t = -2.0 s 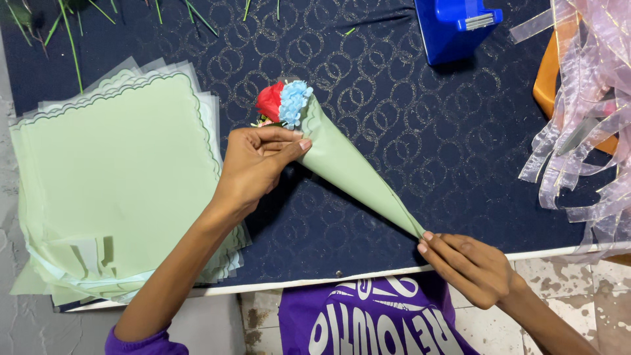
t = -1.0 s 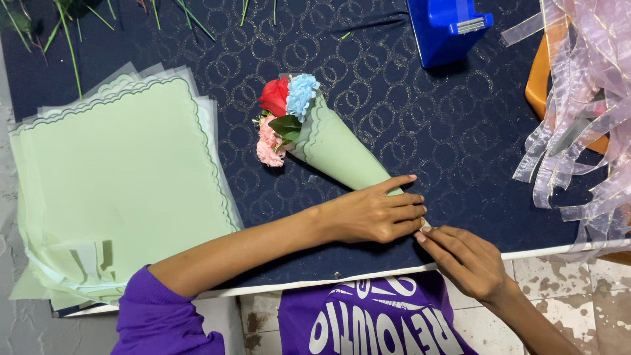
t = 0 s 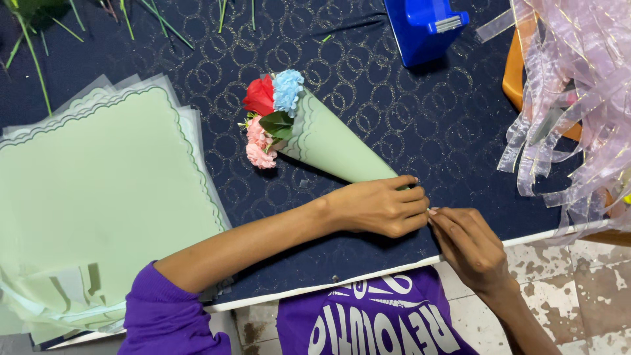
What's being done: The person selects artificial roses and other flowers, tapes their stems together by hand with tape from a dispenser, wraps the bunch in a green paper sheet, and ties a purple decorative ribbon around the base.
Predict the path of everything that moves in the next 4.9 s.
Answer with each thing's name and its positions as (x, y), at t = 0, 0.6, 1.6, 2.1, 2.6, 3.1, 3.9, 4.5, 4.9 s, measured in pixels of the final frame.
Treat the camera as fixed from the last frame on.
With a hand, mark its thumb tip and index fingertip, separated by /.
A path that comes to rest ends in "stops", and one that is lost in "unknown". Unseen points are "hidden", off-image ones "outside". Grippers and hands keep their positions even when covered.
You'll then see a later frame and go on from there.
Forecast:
flower bouquet in green paper cone: (323, 141) (318, 128) (318, 121) (310, 110) (304, 104) (272, 85) (272, 80) (261, 86) (252, 74)
piece of clear tape: hidden hidden hidden (456, 46) (444, 67) (419, 94) hidden hidden hidden
left hand: (422, 211)/(416, 212) (425, 195)/(418, 197) (422, 181)/(417, 185) (423, 161)/(424, 158) (419, 140)/(420, 141) (398, 109)/(402, 106) (398, 116)/(406, 107) (398, 111)/(409, 103) (374, 66)/(372, 52)
right hand: (432, 222)/(432, 214) (434, 208)/(435, 203) (440, 16)/(439, 20) (447, 50)/(481, 43) (440, 75)/(461, 64) (418, 104)/(445, 117) (406, 108)/(422, 100) (407, 106)/(413, 97) (421, 107)/(433, 105)

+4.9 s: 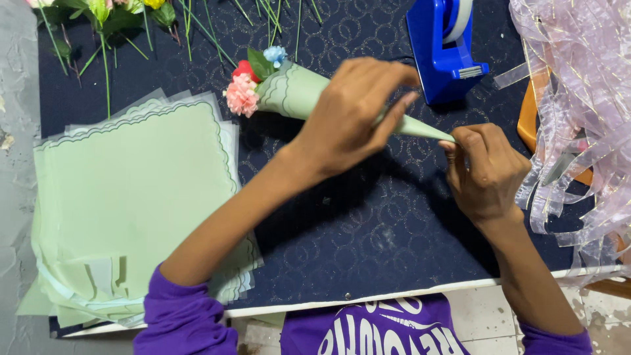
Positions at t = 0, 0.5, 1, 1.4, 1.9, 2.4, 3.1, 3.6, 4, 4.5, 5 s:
flower bouquet in green paper cone: (308, 97) (345, 100) (354, 132) (359, 147) (345, 174) (373, 166) (351, 169) stops
sheer purple ribbon: hidden hidden hidden hidden hidden hidden hidden (489, 115) (482, 133) (430, 99) (479, 27)
left hand: (413, 99)/(413, 88) (274, 108)/(273, 102) (300, 130)/(304, 123) (288, 163)/(291, 155) (302, 110)/(306, 93) (359, 76)/(360, 43) (299, 78)/(310, 70) (426, 102)/(448, 57) (447, 102)/(442, 146) (425, 96)/(402, 122) (276, 34)/(333, 69)
right hand: (447, 138)/(457, 137) (459, 185)/(462, 185) (471, 198)/(471, 198) (483, 193)/(478, 186) (425, 258)/(431, 237) (411, 253)/(426, 227) (525, 135)/(549, 126) (499, 136)/(494, 140) (527, 128)/(515, 139) (439, 109)/(438, 113) outside/(607, 9)

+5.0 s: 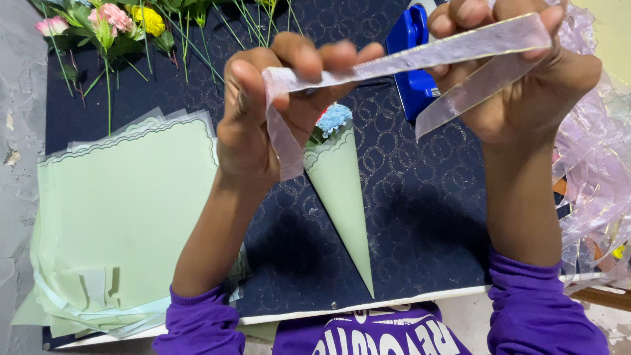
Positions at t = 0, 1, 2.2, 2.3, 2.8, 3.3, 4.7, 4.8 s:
sheer purple ribbon: (409, 59) (372, 59) (363, 110) (362, 108) (360, 104) (364, 108) (368, 97) (368, 98)
left hand: (238, 69)/(288, 95) (352, 71)/(361, 57) (363, 119)/(351, 84) (364, 113)/(354, 89) (362, 100)/(360, 91) (362, 114)/(353, 78) (357, 124)/(351, 44) (355, 121)/(349, 43)
right hand: (550, 27)/(522, 41) (399, 66)/(394, 47) (359, 114)/(383, 84) (359, 116)/(373, 84) (367, 95)/(373, 92) (372, 92)/(383, 90) (369, 94)/(377, 95) (368, 97)/(376, 98)

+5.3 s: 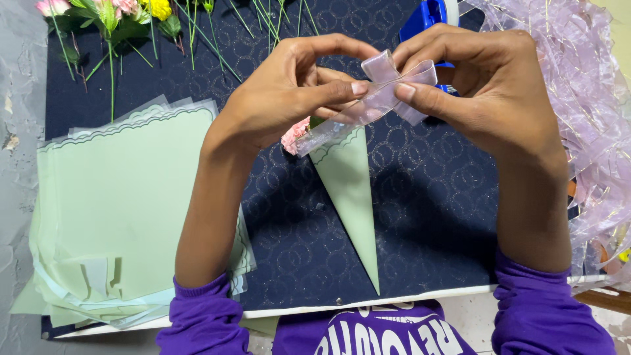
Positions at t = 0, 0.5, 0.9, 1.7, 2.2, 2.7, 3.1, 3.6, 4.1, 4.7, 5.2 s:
sheer purple ribbon: (388, 89) (391, 90) (396, 80) (395, 78) (408, 94) (397, 106) (399, 84) (402, 72) (394, 73) (386, 70) (388, 68)
left hand: (368, 93)/(381, 60) (370, 104)/(385, 56) (398, 103)/(388, 66) (397, 83)/(389, 49) (398, 101)/(404, 56) (393, 109)/(390, 22) (395, 83)/(391, 35) (406, 85)/(395, 37) (391, 81)/(378, 34) (383, 76)/(368, 40) (383, 78)/(370, 41)
right hand: (394, 89)/(405, 84) (393, 87)/(396, 85) (389, 82)/(396, 75) (394, 76)/(402, 60) (408, 91)/(411, 62) (409, 111)/outside (402, 92)/outside (397, 79)/outside (391, 80)/(414, 1) (455, 73)/(457, 49) (467, 79)/(484, 42)

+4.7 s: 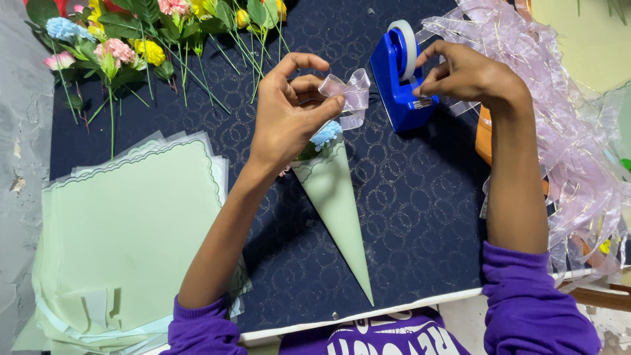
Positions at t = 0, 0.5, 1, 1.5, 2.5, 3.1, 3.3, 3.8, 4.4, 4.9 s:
sheer purple ribbon: (346, 95) (347, 93) (356, 102) (360, 105) (374, 118) (377, 122) (377, 121) (379, 125) stops
piece of clear tape: hidden hidden (423, 118) (423, 147) hidden hidden hidden hidden hidden hidden
left hand: (344, 100)/(327, 72) (345, 101)/(329, 73) (353, 109)/(340, 80) (358, 111)/(344, 82) (376, 129)/(348, 102) (377, 131)/(351, 105) (377, 131)/(351, 105) (380, 138)/(359, 104) (380, 130)/(372, 107) (381, 130)/(366, 105)
right hand: (418, 91)/(418, 71) (427, 96)/(438, 63) (423, 125)/(442, 108) (419, 137)/(420, 133) (383, 140)/(386, 136) (379, 136)/(389, 130) (378, 135)/(389, 119) (378, 141)/(400, 85) (375, 143)/(392, 94) (387, 138)/(395, 89)

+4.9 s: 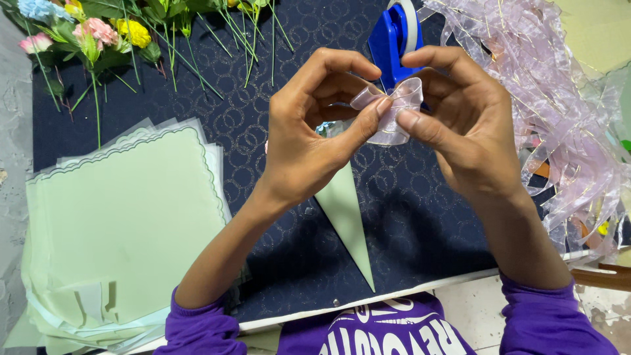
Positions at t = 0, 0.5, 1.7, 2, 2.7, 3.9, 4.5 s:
sheer purple ribbon: (390, 102) (394, 104) (389, 103) (346, 147) (316, 159) (321, 157) (322, 158)
left hand: (392, 106)/(376, 79) (395, 118)/(380, 79) (389, 118)/(364, 85) (347, 161)/(332, 131) (306, 143)/(313, 138) (312, 150)/(315, 147) (312, 152)/(315, 150)
right hand: (396, 116)/(404, 63) (399, 111)/(424, 60) (395, 116)/(431, 61) (354, 156)/(370, 109) (326, 160)/(334, 125) (318, 165)/(336, 122) (322, 176)/(335, 123)

